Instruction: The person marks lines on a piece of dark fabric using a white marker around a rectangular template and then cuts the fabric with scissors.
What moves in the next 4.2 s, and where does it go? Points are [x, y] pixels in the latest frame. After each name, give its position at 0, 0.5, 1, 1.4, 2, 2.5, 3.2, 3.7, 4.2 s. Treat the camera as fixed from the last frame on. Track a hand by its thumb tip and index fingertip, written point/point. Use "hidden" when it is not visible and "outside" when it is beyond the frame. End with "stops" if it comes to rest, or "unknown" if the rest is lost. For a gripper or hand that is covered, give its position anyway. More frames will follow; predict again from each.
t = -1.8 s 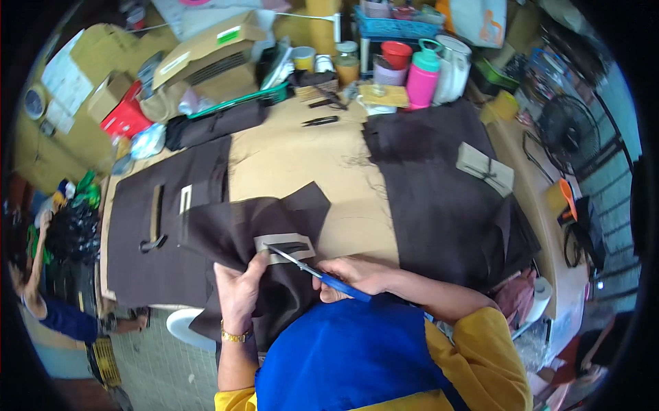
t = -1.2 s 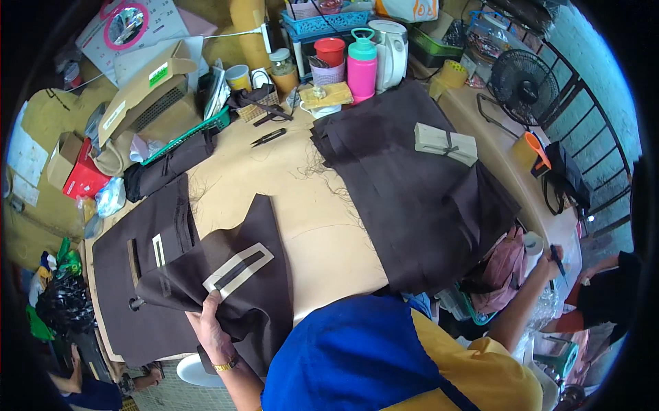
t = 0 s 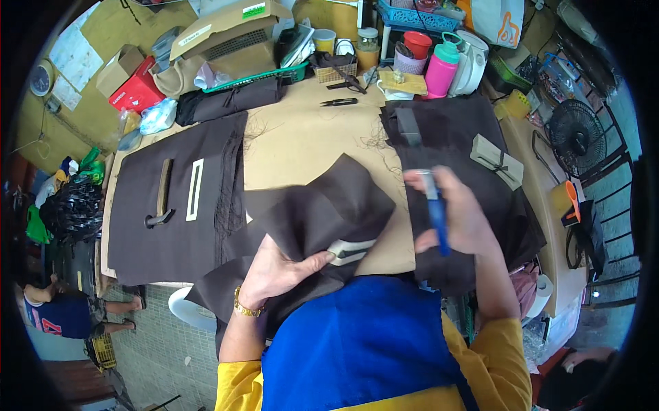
blue-handled scissors: [432, 200] [347, 156] [395, 234] [392, 226] [385, 227] [373, 227] [369, 225] stops
dark fabric piece with beige rectangular frame: [309, 228] [289, 235] [276, 206] [272, 201] [277, 200] stops
left hand: [328, 254]/[310, 213] [313, 244]/[295, 202] [294, 212]/[283, 210] [298, 218]/[287, 189] [297, 217]/[284, 196] [303, 225]/[282, 184] [303, 224]/[262, 169] [308, 233]/[257, 164] [311, 232]/[259, 161]
right hand: [413, 249]/[419, 181] [329, 207]/[338, 183] [409, 260]/[407, 250] [408, 255]/[415, 244] [399, 256]/[408, 243] [380, 256]/[394, 246] [378, 256]/[395, 244] [381, 259]/[395, 249] [381, 260]/[392, 249]

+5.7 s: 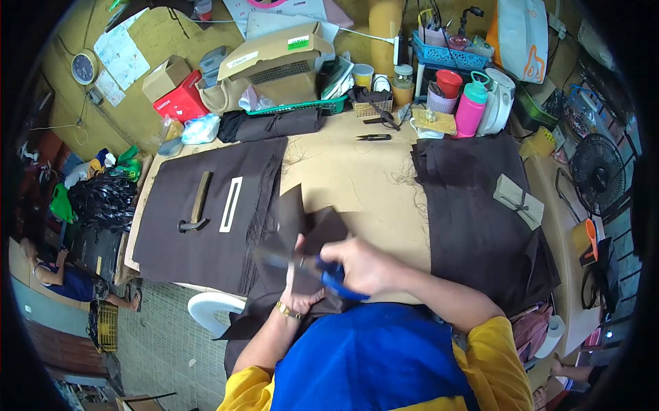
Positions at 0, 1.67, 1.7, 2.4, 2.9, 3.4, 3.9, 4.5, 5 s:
blue-handled scissors: [314, 270] [362, 260] [361, 260] [359, 258] [363, 259] [372, 261] [343, 274] [342, 272] [336, 270]
dark fabric piece with beige rectangular frame: [293, 252] [299, 228] [299, 228] [297, 225] [305, 228] [239, 203] [282, 243] [286, 244] [287, 243]
left hand: [293, 234]/[337, 230] [319, 223]/[297, 251] [319, 225]/[295, 252] [325, 232]/[303, 260] [328, 233]/[310, 257] [185, 177]/[184, 170] [269, 225]/[268, 215] [281, 232]/[273, 221] [286, 235]/[278, 225]
right hand: [327, 282]/[330, 270] [365, 281]/[362, 287] [364, 280]/[361, 286] [359, 281]/[364, 283] [362, 282]/[366, 283] [366, 292]/[363, 280] [348, 305]/[347, 299] [351, 296]/[346, 297] [337, 291]/[339, 294]

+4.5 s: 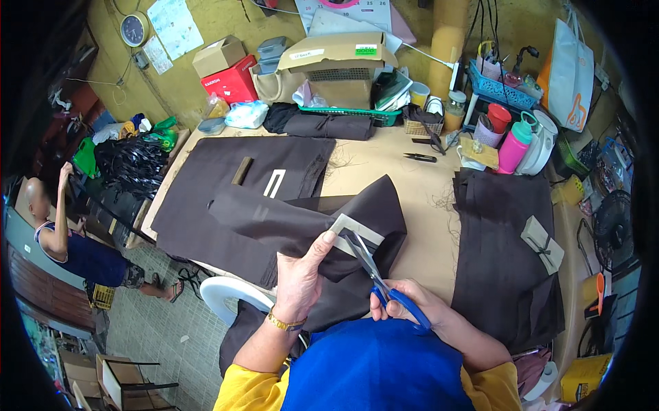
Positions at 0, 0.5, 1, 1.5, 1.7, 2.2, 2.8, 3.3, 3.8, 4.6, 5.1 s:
blue-handled scissors: [380, 284] [377, 280] [373, 278] [372, 280] [372, 279] [434, 250] [439, 215] stops
dark fabric piece with beige rectangular frame: [332, 247] [332, 246] [331, 246] [330, 247] [330, 246] [319, 249] [333, 236] [339, 240] [339, 245] [361, 245] [350, 246]
right hand: [384, 309]/[375, 308] [372, 301]/[370, 304] [365, 297]/[367, 304] [360, 299]/[369, 306] [357, 297]/[370, 308] [422, 263]/[425, 265] [382, 259]/[381, 232] [381, 261]/[380, 244] [378, 257]/[382, 250] [378, 181]/[388, 160] [377, 259]/[378, 232]

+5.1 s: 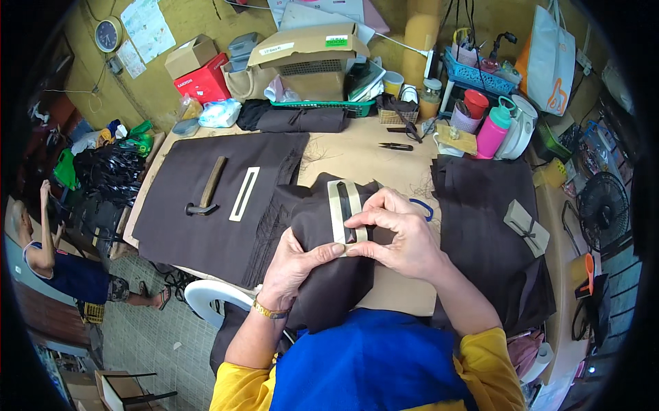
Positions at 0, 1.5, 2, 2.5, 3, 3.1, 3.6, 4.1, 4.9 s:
blue-handled scissors: [414, 208] [398, 200] [401, 184] stops
dark fabric piece with beige rectangular frame: [324, 241] [305, 239] [325, 275] [188, 208] [318, 218] [320, 217] [322, 234] stops
left hand: [342, 247]/[339, 220] [270, 224]/[268, 205] [288, 294]/[293, 276] [174, 3]/outside [373, 227]/[374, 193] [361, 265]/[353, 228] [347, 270]/[344, 260] [353, 271]/[350, 257] [360, 265]/[362, 257]
right hand: [353, 252]/[353, 225] [389, 238]/[389, 218] [331, 276]/[310, 240] [226, 251]/[212, 243] [363, 287]/[364, 299] [376, 296]/[377, 302] [380, 253]/[380, 246] stops

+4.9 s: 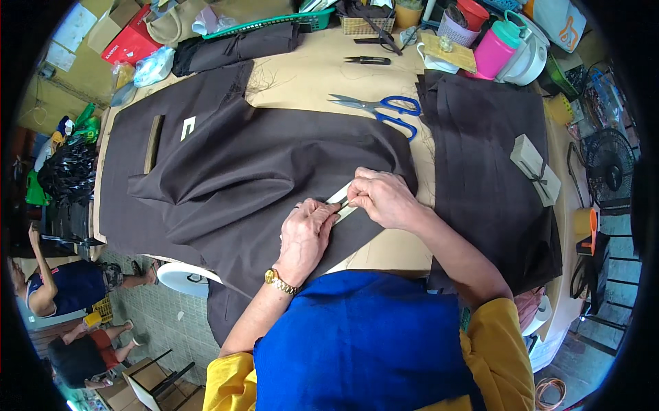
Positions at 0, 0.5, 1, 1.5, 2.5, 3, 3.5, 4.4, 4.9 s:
left hand: [334, 218]/[336, 208] [332, 219]/[339, 211] [333, 220]/[342, 209] [329, 219]/[343, 202] [328, 223]/[331, 217] [322, 233]/[323, 221] [324, 229]/[325, 223] [321, 234]/[320, 229] [316, 240]/[313, 226]
right hand: [354, 202]/[356, 198] [355, 205]/[352, 200] [356, 207]/[358, 207] [353, 215]/[345, 199] [352, 225]/[342, 213] [349, 229]/[340, 217] [347, 229]/[337, 213] [347, 230]/[341, 217] [339, 238]/[329, 222]

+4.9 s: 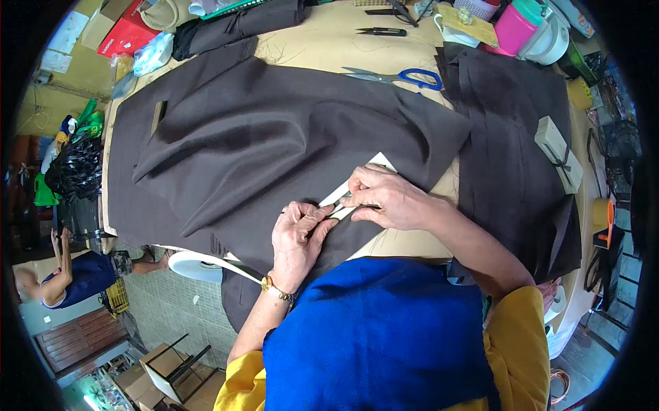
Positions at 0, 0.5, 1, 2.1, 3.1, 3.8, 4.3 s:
left hand: [332, 224]/[329, 208] [332, 224]/[329, 213] [331, 222]/[328, 219] [323, 253]/[326, 226] [359, 203]/[356, 189] [352, 188]/[350, 186] [351, 189]/[349, 188]
right hand: [357, 221]/[346, 204] [356, 221]/[346, 205] [351, 224]/[344, 212] [360, 226]/[357, 219] [383, 182]/[383, 178] [370, 184]/[378, 160] [374, 176]/[379, 160]

